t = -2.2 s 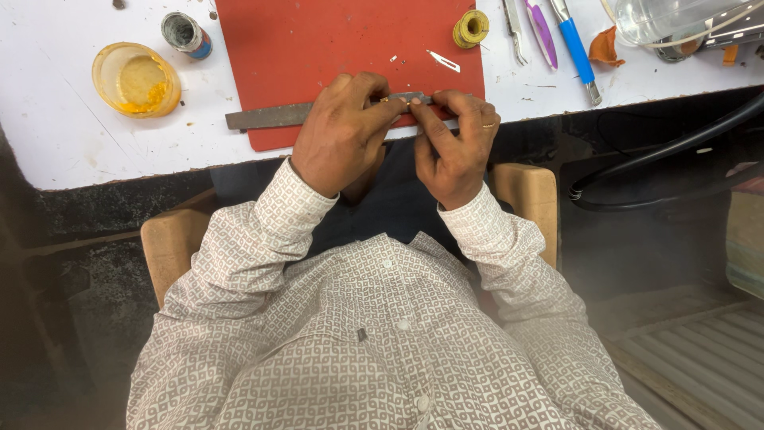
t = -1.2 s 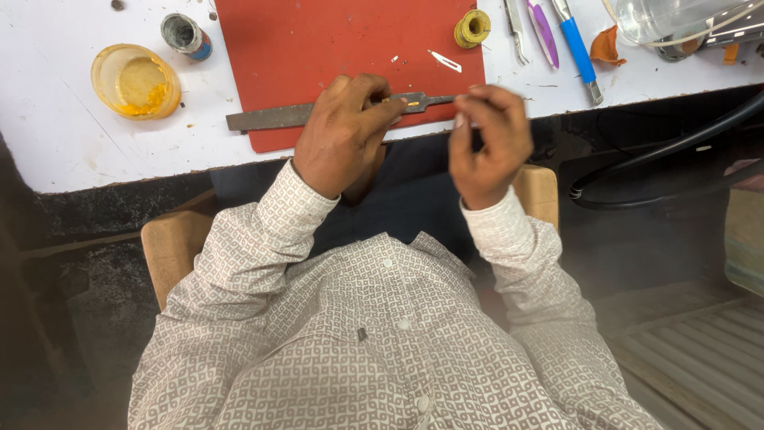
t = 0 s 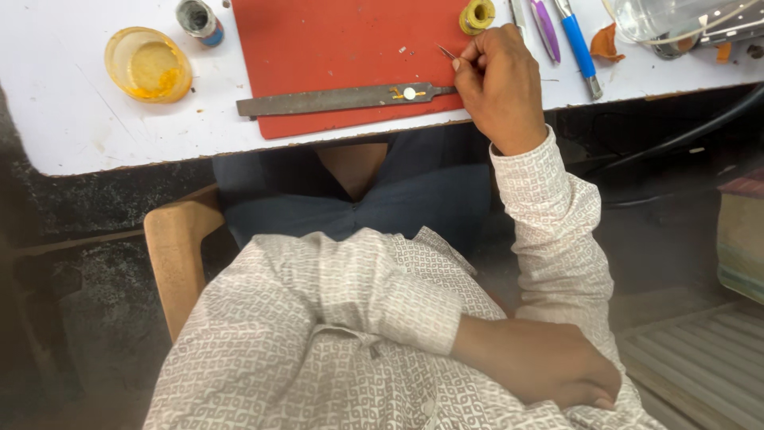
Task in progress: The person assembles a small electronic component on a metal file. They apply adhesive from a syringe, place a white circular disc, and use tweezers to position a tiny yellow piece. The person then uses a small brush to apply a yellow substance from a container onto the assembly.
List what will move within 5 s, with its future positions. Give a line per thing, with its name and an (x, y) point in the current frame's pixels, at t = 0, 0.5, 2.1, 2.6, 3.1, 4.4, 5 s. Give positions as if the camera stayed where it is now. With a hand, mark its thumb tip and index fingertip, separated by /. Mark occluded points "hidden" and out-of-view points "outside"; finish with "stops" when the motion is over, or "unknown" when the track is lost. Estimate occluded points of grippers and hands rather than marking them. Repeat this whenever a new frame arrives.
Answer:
small scalpel blade: (450, 54) hidden hidden hidden hidden (470, 85) hidden
round yellow plastic container: (148, 66) (148, 66) (112, 54) (131, 68) stops
small blue jar of grey paste: (199, 23) (199, 23) (199, 23) (199, 23) (199, 23) (196, 30) (332, 94)
left hand: (613, 411)/(600, 410) (231, 105)/(67, 63) (181, 96)/(53, 58) (189, 105)/(73, 68) (149, 99)/(59, 75) (224, 41)/outside (324, 107)/(320, 69)
right hand: (461, 61)/(474, 60) (525, 77)/(538, 65) outside unknown

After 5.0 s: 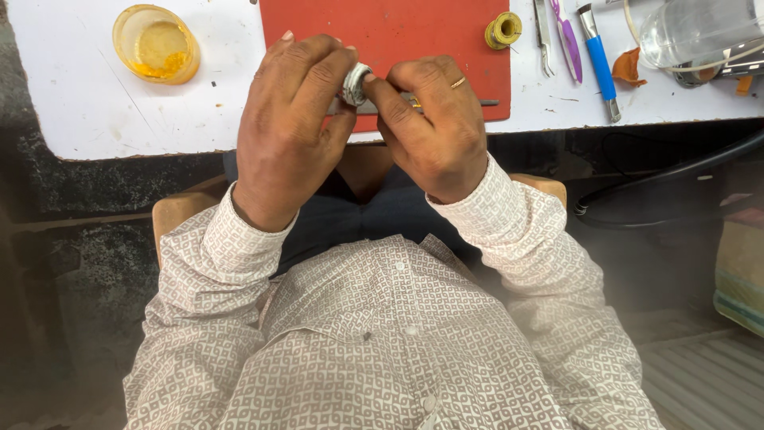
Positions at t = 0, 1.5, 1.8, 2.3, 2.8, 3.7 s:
small blue jar of grey paste: (356, 85) (225, 22) stops
left hand: (345, 98)/(346, 58) (266, 54)/(237, 22) (400, 122)/(393, 107) (406, 122)/(399, 111) stops
right hand: (376, 91)/(371, 77) (460, 131)/(463, 132) stops

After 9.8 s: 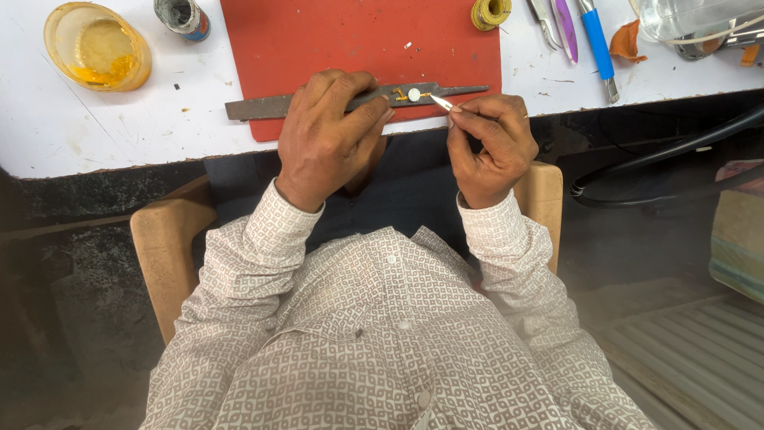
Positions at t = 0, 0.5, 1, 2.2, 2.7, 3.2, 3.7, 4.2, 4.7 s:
small scalpel blade: (444, 103) (446, 104) (442, 104) (445, 102) (489, 62) hidden hidden hidden hidden
curved metal tweezers: (544, 20) (544, 20) (544, 20) (544, 20) (544, 20) (544, 20) (544, 20) (541, 0) (577, 6)
right hand: (454, 113)/(455, 117) (455, 114)/(456, 116) (452, 115)/(452, 117) (457, 113)/(456, 115) (499, 74)/(507, 68) unknown

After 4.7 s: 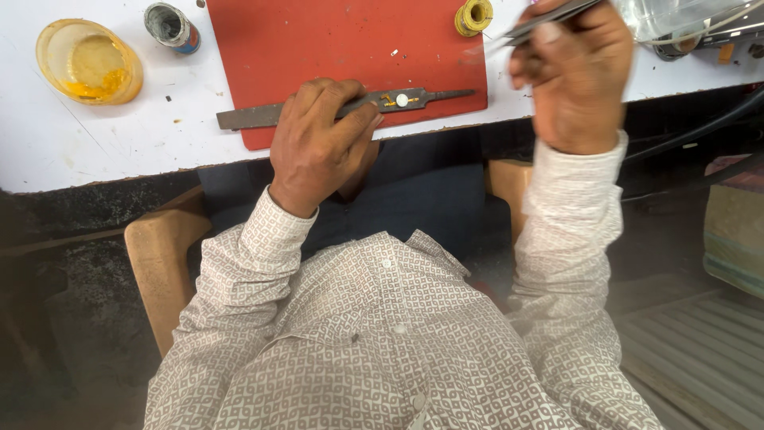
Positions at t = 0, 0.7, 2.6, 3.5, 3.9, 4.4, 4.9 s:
curved metal tweezers: (552, 18) (473, 36) hidden (459, 61) stops
left hand: (377, 116)/(372, 109) (379, 115)/(372, 109) (372, 143)/(363, 131) (402, 53)/(382, 62) stops
right hand: (547, 27)/(544, 18) (465, 41)/(467, 28) unknown

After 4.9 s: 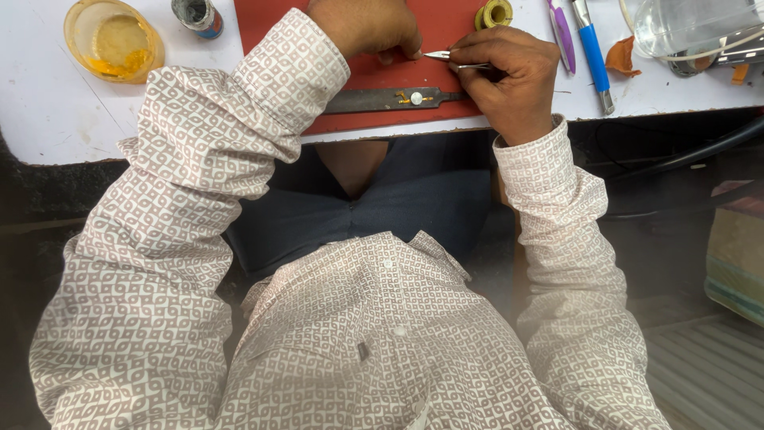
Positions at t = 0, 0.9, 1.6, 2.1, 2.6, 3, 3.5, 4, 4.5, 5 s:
small scalpel blade: (439, 55) (445, 53) (443, 52) (446, 49) (446, 51) (445, 50) (475, 17) hidden hidden hidden
curved metal tweezers: (474, 66) (481, 62) (482, 62) (486, 60) (483, 62) (484, 62) (528, 43) outside (535, 59) (525, 39)
left hand: (411, 56)/(396, 57) (421, 53)/(403, 55) (417, 49)/(399, 56) (418, 48)/(400, 55) (417, 49)/(398, 57) (415, 49)/(395, 60) (418, 48)/(398, 56) (409, 41)/(393, 53) (391, 212)/(379, 216) (372, 133)/(374, 125)
right hand: (463, 55)/(458, 55) (467, 53)/(463, 54) (464, 51)/(462, 53) (466, 49)/(464, 50) (470, 51)/(465, 51) (470, 51)/(464, 52) (498, 24)/(510, 33) outside (513, 58)/(519, 50) (496, 41)/(503, 29)

